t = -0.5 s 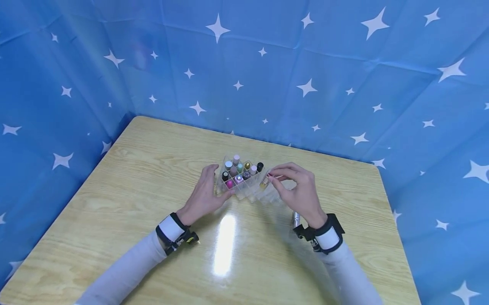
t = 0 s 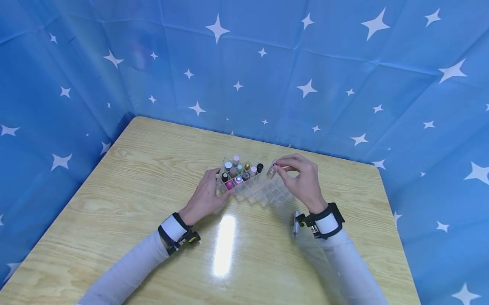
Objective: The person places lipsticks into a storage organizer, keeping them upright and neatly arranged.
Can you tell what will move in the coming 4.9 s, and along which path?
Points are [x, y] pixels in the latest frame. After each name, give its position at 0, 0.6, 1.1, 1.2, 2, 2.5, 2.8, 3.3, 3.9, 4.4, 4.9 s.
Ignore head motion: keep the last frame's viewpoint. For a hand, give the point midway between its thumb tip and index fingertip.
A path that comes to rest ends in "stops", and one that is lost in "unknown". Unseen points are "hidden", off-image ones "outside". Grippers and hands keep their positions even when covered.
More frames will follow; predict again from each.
shiny silver lipstick tube: [296, 223] [296, 223] [296, 223] [296, 223] [296, 226] [295, 224] [294, 224] [280, 227] [266, 215] [267, 184] [267, 171]
left hand: [225, 180] [225, 180] [225, 181] [225, 180] [233, 190] [255, 216] [265, 221] [274, 227] [268, 217] [245, 189] [227, 179]
right hand: [274, 165] [273, 162] [269, 171] [269, 171] [292, 208] [294, 227] [293, 227] [276, 227] [274, 213] [270, 183] [267, 166]

